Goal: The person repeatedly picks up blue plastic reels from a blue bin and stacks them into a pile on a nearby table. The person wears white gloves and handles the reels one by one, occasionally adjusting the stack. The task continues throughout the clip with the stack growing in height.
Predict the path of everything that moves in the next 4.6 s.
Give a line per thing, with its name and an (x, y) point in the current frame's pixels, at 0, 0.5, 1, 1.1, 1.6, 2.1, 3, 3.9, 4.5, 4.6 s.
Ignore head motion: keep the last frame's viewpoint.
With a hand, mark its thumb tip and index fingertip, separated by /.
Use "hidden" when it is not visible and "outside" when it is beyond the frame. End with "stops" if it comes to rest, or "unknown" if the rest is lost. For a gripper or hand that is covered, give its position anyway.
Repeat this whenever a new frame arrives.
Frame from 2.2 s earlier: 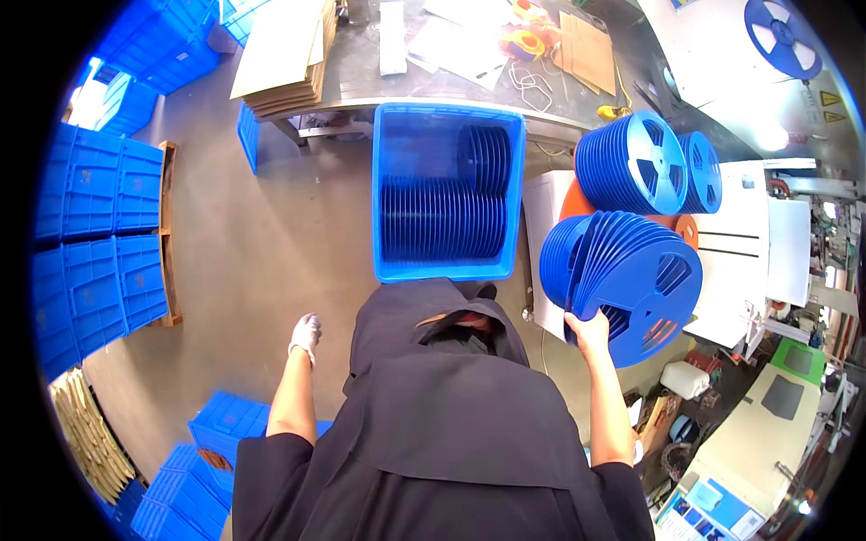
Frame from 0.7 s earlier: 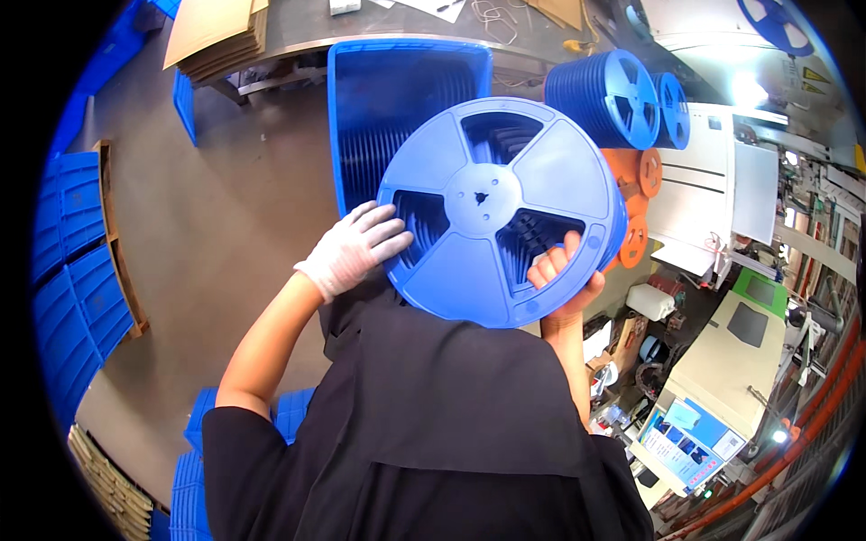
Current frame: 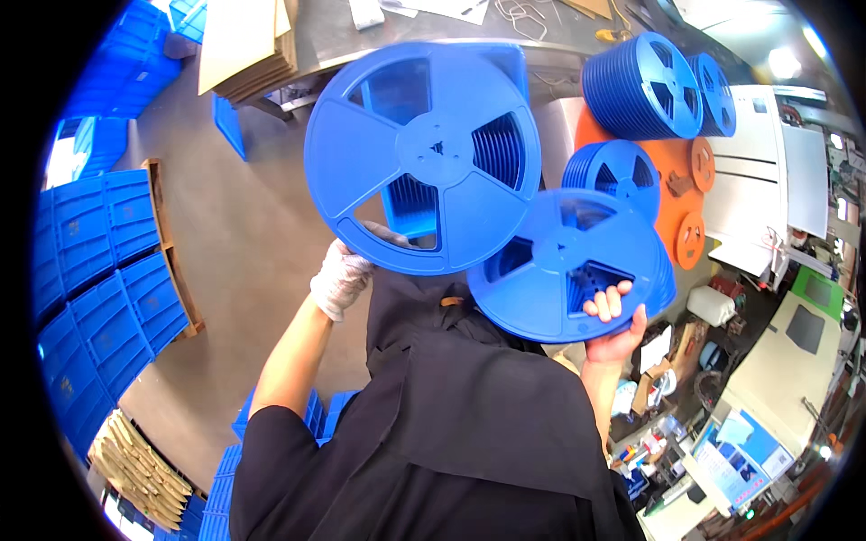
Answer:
stack of blue plastic reels: (571, 264) (583, 276) (591, 287) (586, 291) (592, 301) (619, 275) (594, 293) (576, 300) (572, 320) (576, 318)
blue plastic reel: (434, 149) (456, 160) (444, 123) (455, 109) (488, 110) hidden hidden hidden hidden hidden
blue plastic reel: (562, 250) (568, 264) (589, 271) (586, 272) (595, 279) (627, 264) (546, 191) (435, 121) (465, 121) (477, 116)
blue plastic reel: hidden hidden hidden hidden hidden hidden (596, 273) (586, 277) (584, 295) (589, 293)
left hand: (381, 259)/(387, 236) (409, 269)/(408, 240) (437, 155)/(439, 145) (449, 141)/(451, 132) (472, 152)/(461, 137) (513, 255)/(551, 247) (454, 240)/(468, 222) (425, 156)/(425, 140) (468, 151)/(457, 134) (462, 162)/(450, 146)
right hand: (642, 308)/(623, 286) (619, 315)/(605, 292) (621, 335)/(613, 319) (618, 342)/(610, 327) (621, 356)/(614, 339) (670, 364)/(660, 345) (638, 321)/(627, 301) (618, 349)/(613, 332) (606, 370)/(603, 354) (610, 369)/(607, 352)

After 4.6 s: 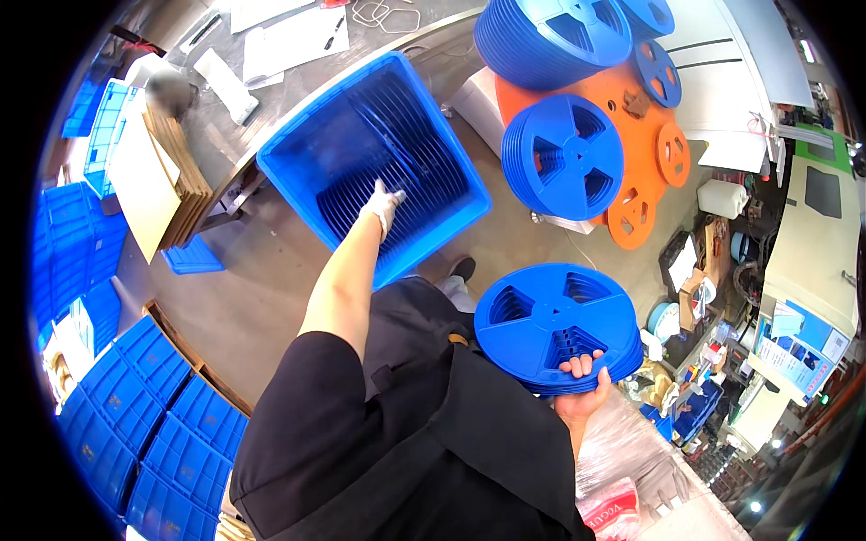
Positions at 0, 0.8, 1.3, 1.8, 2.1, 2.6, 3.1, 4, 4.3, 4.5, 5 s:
stack of blue plastic reels: (559, 327) (568, 295) (552, 297) (556, 293) (550, 301) (553, 326) (556, 316) (576, 274) (586, 278) stops
blue plastic reel: (556, 311) (566, 300) (528, 292) (408, 205) (377, 199) (356, 155) (375, 146) hidden hidden hidden hidden
blue plastic reel: hidden hidden hidden (551, 278) (549, 285) (554, 312) (554, 302) (481, 253) (485, 255) stops
left hand: (401, 197)/(384, 183) (447, 313)/(468, 307) (425, 302)/(441, 294) (359, 295)/(364, 270) (356, 266)/(356, 247) (367, 183)/(363, 172) (409, 206)/(402, 189) (483, 352)/(500, 339) (488, 348)/(501, 341) stops
right hand: (607, 369)/(601, 351) (653, 368)/(635, 348) (643, 330)/(616, 296) (622, 337)/(608, 312) (617, 340)/(606, 318) (608, 368)/(603, 353) (606, 354)/(597, 340) (550, 318)/(551, 297) (553, 320)/(554, 298) stops

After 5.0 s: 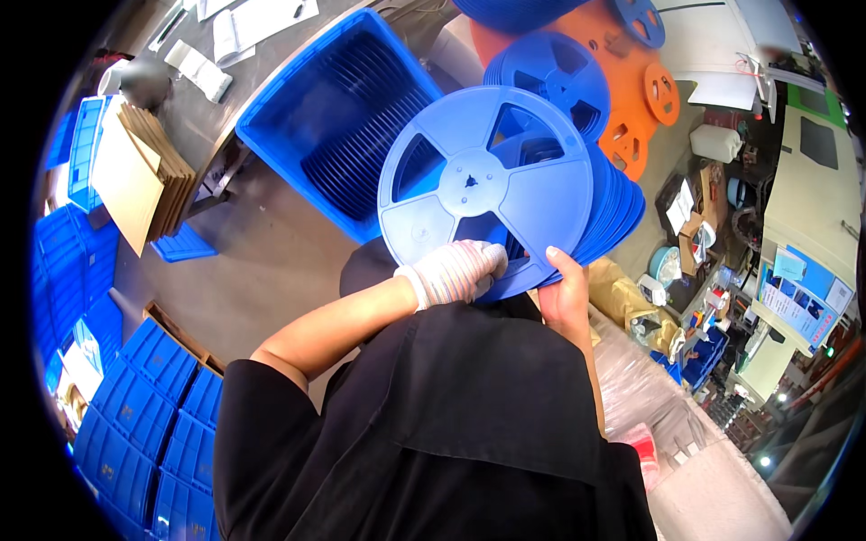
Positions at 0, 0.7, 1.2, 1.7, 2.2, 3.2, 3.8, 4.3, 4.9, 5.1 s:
stack of blue plastic reels: (585, 200) (584, 199) (588, 199) (592, 202) (589, 207) (590, 214) (580, 212) (518, 192) (517, 202) (520, 207)
blue plastic reel: (474, 184) (472, 181) (476, 181) (481, 182) (486, 177) (483, 188) (481, 184) (344, 154) (321, 140) (319, 136)
left hand: (483, 277)/(496, 272) (469, 274)/(483, 262) (475, 278)/(488, 272) (500, 268)/(507, 262) (462, 272)/(471, 264) (472, 288)/(496, 277) (488, 299)/(493, 262) (274, 202)/(298, 183) (252, 205)/(270, 188) (261, 183)/(275, 172)
right hand: (552, 249)/(552, 225) (550, 244)/(548, 224) (554, 244)/(551, 223) (558, 245)/(556, 225) (562, 243)/(552, 228) (557, 249)/(550, 234) (561, 235)/(550, 223) (555, 226)/(553, 211) (566, 235)/(565, 221) unknown

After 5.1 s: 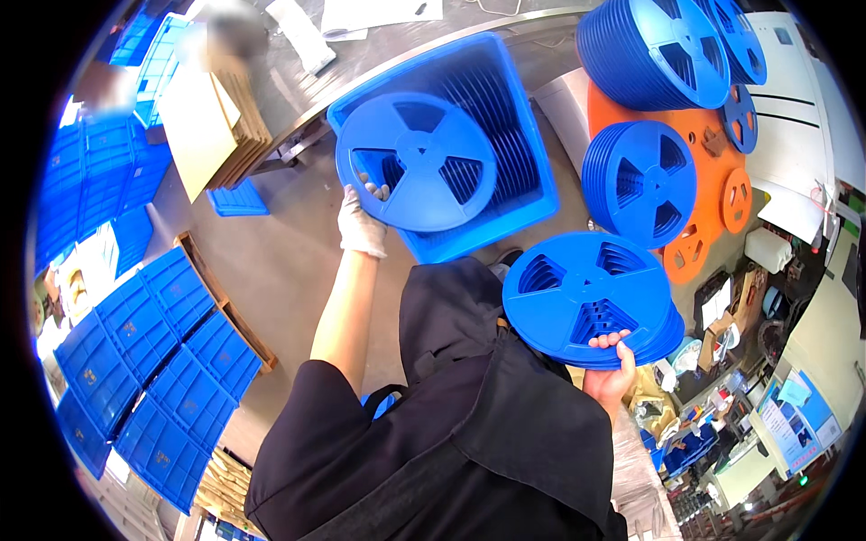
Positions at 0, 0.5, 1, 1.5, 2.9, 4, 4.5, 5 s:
stack of blue plastic reels: (590, 302) (591, 312) (611, 310) (620, 307) (616, 343) (619, 343) (617, 347) (616, 358)
blue plastic reel: (418, 157) (441, 127) hidden hidden hidden hidden hidden hidden
blue plastic reel: (584, 288) (587, 297) (603, 298) (623, 311) (581, 312) (589, 310) (589, 308) (582, 315)
left hand: (346, 185)/(362, 177) (418, 122)/(422, 122) (445, 167)/(435, 164) (437, 208)/(435, 186) (503, 306)/(510, 292) (503, 306)/(511, 301) (511, 293)/(497, 260) (509, 302)/(498, 267)

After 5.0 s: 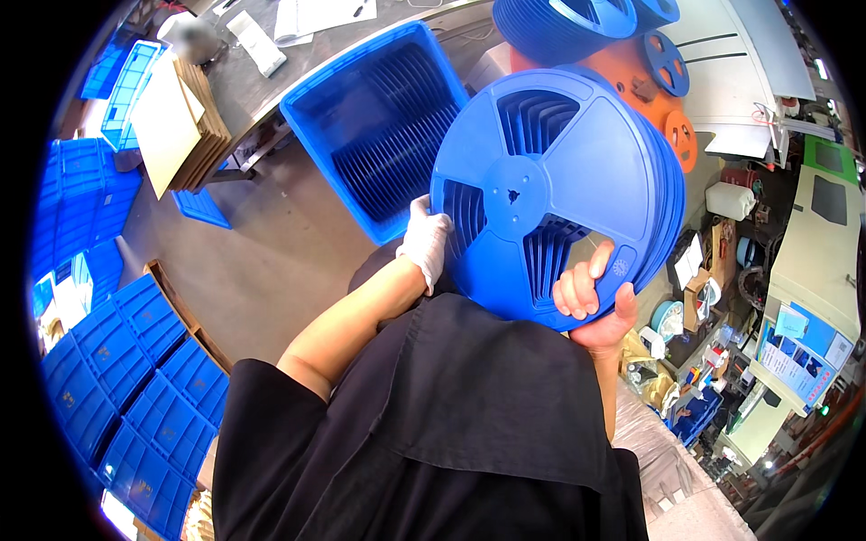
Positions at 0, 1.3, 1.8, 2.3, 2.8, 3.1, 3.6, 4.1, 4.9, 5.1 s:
blue plastic reel: (516, 196) (531, 192) (529, 190) (522, 192) (517, 191) (519, 192) (530, 196) (529, 196) (403, 124) (401, 126)
left hand: (449, 222)/(435, 198) (423, 230)/(448, 202) (439, 226)/(453, 204) (436, 228)/(450, 206) (432, 231)/(450, 208) (428, 257)/(448, 245) (428, 244)/(446, 227) (424, 242)/(438, 230) (352, 227)/(360, 205) (349, 221)/(360, 203)
right hand: (638, 288)/(599, 273) (653, 282)/(614, 268) (648, 275)/(611, 262) (644, 272)/(604, 261) (644, 273)/(602, 263) (644, 271)/(605, 261) (652, 263)/(619, 258) (662, 245)/(618, 225) (642, 245)/(608, 235) (639, 238)/(606, 231)

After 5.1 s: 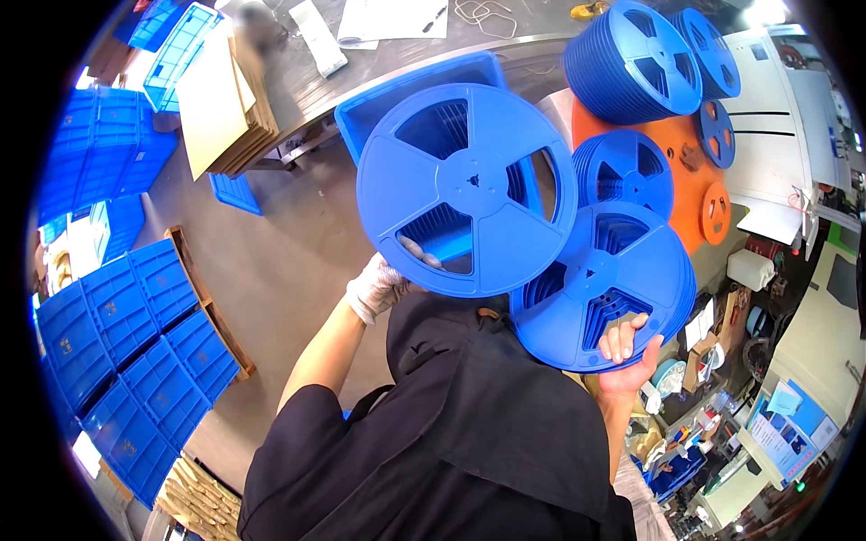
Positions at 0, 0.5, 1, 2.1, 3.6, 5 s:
stack of blue plastic reels: (602, 287) (601, 285) (599, 284) (614, 291) (629, 293) (576, 271)
blue plastic reel: (472, 183) (413, 199) (418, 165) hidden hidden hidden
blue plastic reel: (590, 275) (591, 273) (590, 271) (600, 280) (623, 275) (413, 175)
left hand: (406, 271)/(417, 250) (465, 272)/(452, 248) (462, 214)/(450, 205) (447, 178)/(431, 167) (504, 297)/(527, 284) (402, 217)/(400, 198)
right hand: (666, 338)/(639, 325) (662, 335)/(638, 321) (660, 337)/(635, 320) (663, 361)/(637, 340) (713, 370)/(687, 329) (603, 321)/(575, 302)

